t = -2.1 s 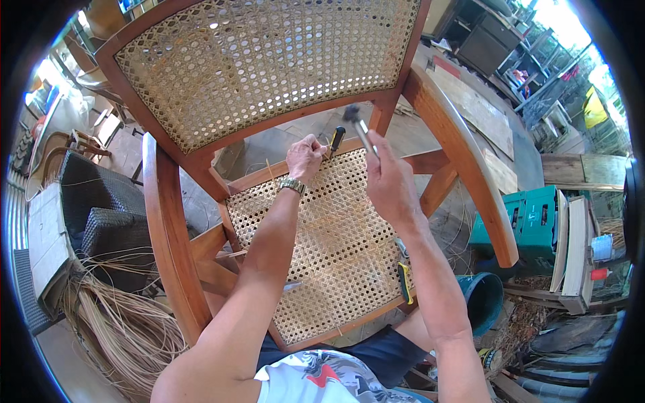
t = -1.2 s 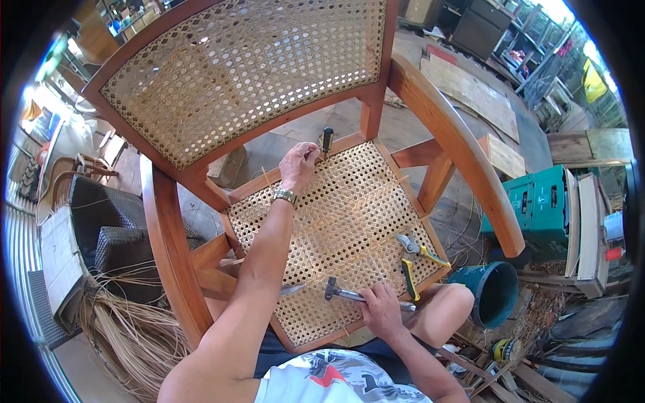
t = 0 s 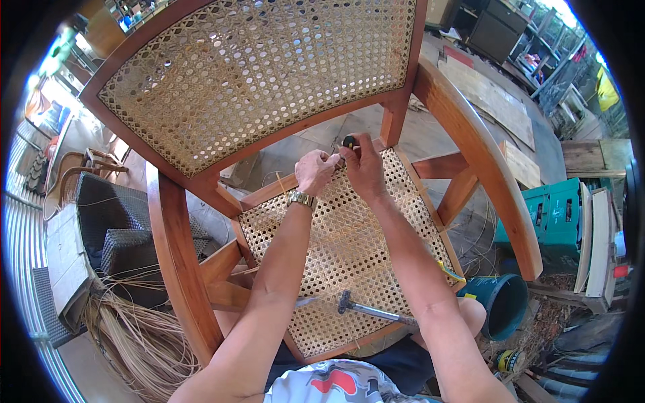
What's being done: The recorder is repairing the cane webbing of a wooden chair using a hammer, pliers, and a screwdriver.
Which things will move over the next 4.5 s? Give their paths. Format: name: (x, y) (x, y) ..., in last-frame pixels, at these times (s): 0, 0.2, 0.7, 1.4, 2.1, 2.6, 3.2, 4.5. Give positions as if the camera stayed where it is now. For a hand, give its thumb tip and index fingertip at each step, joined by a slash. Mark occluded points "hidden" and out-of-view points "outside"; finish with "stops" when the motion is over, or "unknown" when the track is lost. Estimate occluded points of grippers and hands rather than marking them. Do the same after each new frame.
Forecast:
small metal hammer: (373, 311) (373, 311) (373, 311) (373, 311) (373, 311) (373, 311) (373, 311) (403, 223)
black and yellow screwdriver: (348, 145) (346, 145) (352, 143) (399, 152) (374, 153) (375, 148) (355, 146) (351, 139)
left hand: (337, 159)/(326, 164) (336, 157)/(324, 158) (338, 156)/(328, 159) (337, 157)/(328, 156) (336, 158)/(341, 150) (345, 154)/(340, 152) (345, 151)/(340, 147) (352, 161)/(345, 157)
right hand: (341, 149)/(347, 139) (340, 146)/(348, 136) (340, 146)/(347, 139) (403, 160)/(407, 154) (373, 146)/(383, 144) (373, 141)/(384, 138) (351, 141)/(360, 133) (408, 237)/(409, 232)

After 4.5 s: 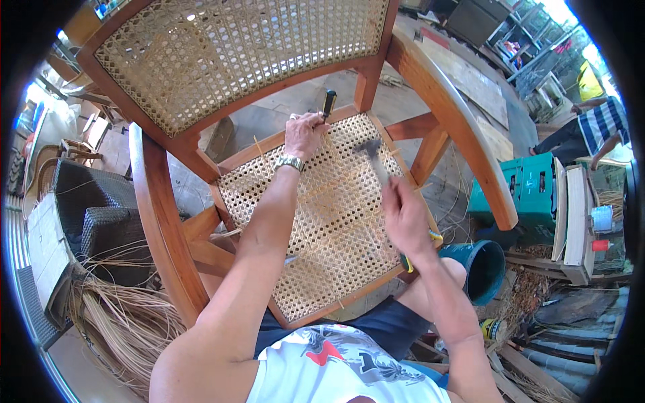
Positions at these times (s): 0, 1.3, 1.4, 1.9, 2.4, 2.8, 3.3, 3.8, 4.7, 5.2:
small metal hammer: (381, 173) (360, 200) (353, 239) (352, 257) stops
black and yellow screwdriver: (328, 106) (333, 111) (336, 113) (330, 111) (336, 107) (331, 106) (347, 80) (373, 154) (371, 148) (371, 148)
yellow-handled cutting pliers: (415, 250) (415, 250) (415, 250) (415, 250) (415, 250) (415, 250) (415, 250) (415, 250) (415, 250) (387, 202)
left hand: (329, 126)/(322, 123) (323, 123)/(320, 116) (315, 115)/(312, 101) (321, 122)/(318, 120) (323, 121)/(318, 122) (324, 122)/(318, 122) (325, 121)/(319, 121) (324, 120)/(317, 118) (306, 116)/(297, 111) (310, 115)/(307, 115)
right hand: (386, 189)/(387, 186) (364, 213)/(368, 210) (359, 245)/(362, 239) (346, 140)/(357, 112) (327, 106)/(333, 102) (321, 111)/(333, 106) (343, 81)/(361, 83) (380, 163)/(389, 156) (397, 256)/(424, 225) (387, 230)/(384, 216)

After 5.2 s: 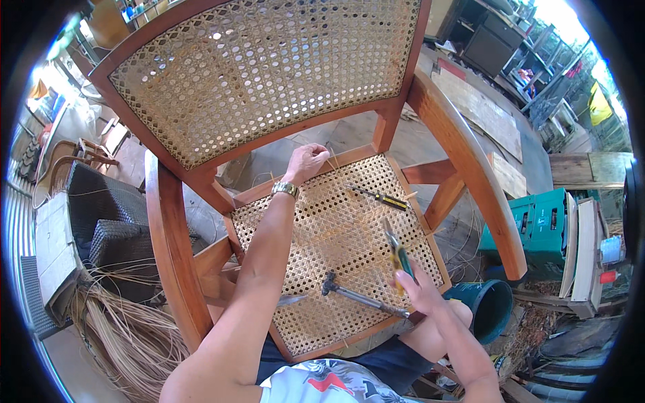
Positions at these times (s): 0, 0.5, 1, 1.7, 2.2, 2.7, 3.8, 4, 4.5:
yellow-handled cutting pliers: (398, 254) (349, 240) (352, 246) stops
short thin cane strip: (332, 159) (336, 164) (341, 166) stops
left hand: (327, 153)/(324, 152) (337, 157)/(332, 157) (339, 151)/(338, 155) (336, 159)/(336, 159) (335, 163)/(335, 160) (335, 164)/(335, 161) stops
right hand: (396, 275)/(395, 260) (349, 265)/(366, 226) (349, 166)/(354, 160) (336, 171)/(339, 181) (341, 176)/(346, 181) (343, 174)/(347, 176) (343, 173)/(346, 176) (340, 174)/(342, 177) (337, 178)/(347, 178)

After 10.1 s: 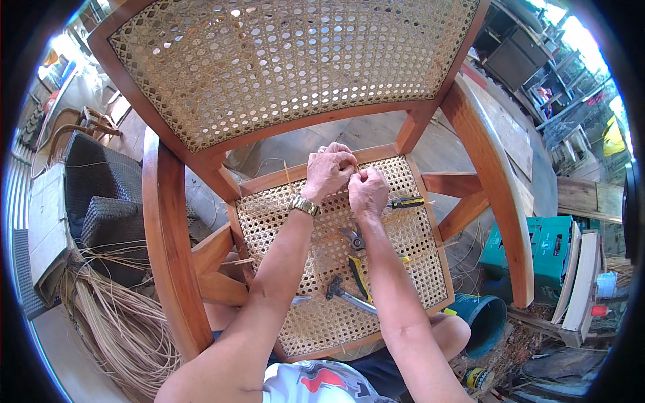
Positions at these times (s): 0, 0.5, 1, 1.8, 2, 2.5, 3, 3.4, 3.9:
left hand: (353, 169)/(354, 166) (354, 168)/(353, 164) (354, 166)/(352, 163) (351, 162)/(351, 154) (352, 158)/(349, 150) (353, 164)/(348, 163) (352, 153)/(348, 152) (349, 149)/(344, 147) (348, 148)/(343, 146)
right hand: (357, 174)/(360, 179) (357, 176)/(361, 180) (356, 177)/(359, 178) (354, 165)/(360, 168) (353, 166)/(360, 167) (358, 169)/(359, 164) (368, 163)/(364, 162) (367, 162)/(364, 165) (356, 163)/(362, 166)

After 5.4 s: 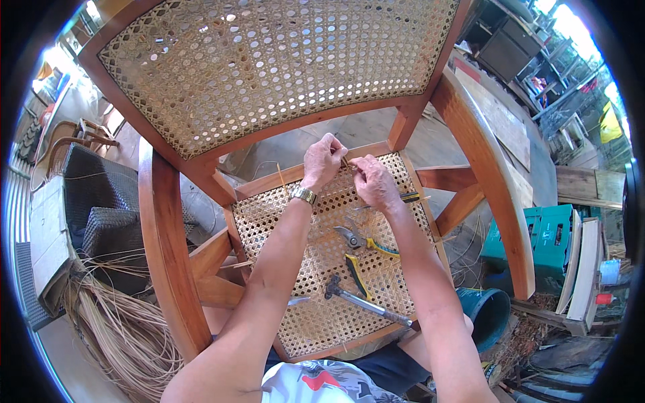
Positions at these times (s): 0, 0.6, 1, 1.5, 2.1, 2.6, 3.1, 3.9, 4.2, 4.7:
small metal hammer: (367, 305) (367, 305) (367, 305) (367, 305) (367, 305) (367, 305) (367, 305) (360, 305) (359, 304) (377, 244)
left hand: (345, 150)/(338, 149) (347, 148)/(341, 144) (344, 157)/(338, 145) (349, 151)/(346, 144) (355, 154)/(349, 156) (336, 150)/(318, 152) (351, 160)/(347, 157) (336, 147)/(323, 150) (341, 151)/(335, 156) (339, 147)/(337, 149)
right hand: (358, 173)/(352, 163) (358, 180)/(351, 163) (360, 179)/(358, 166) (352, 180)/(351, 167) (358, 183)/(354, 168) (350, 187)/(348, 171) (351, 187)/(348, 168) (367, 320)/(374, 307) (368, 319)/(372, 308) (382, 268)/(384, 254)

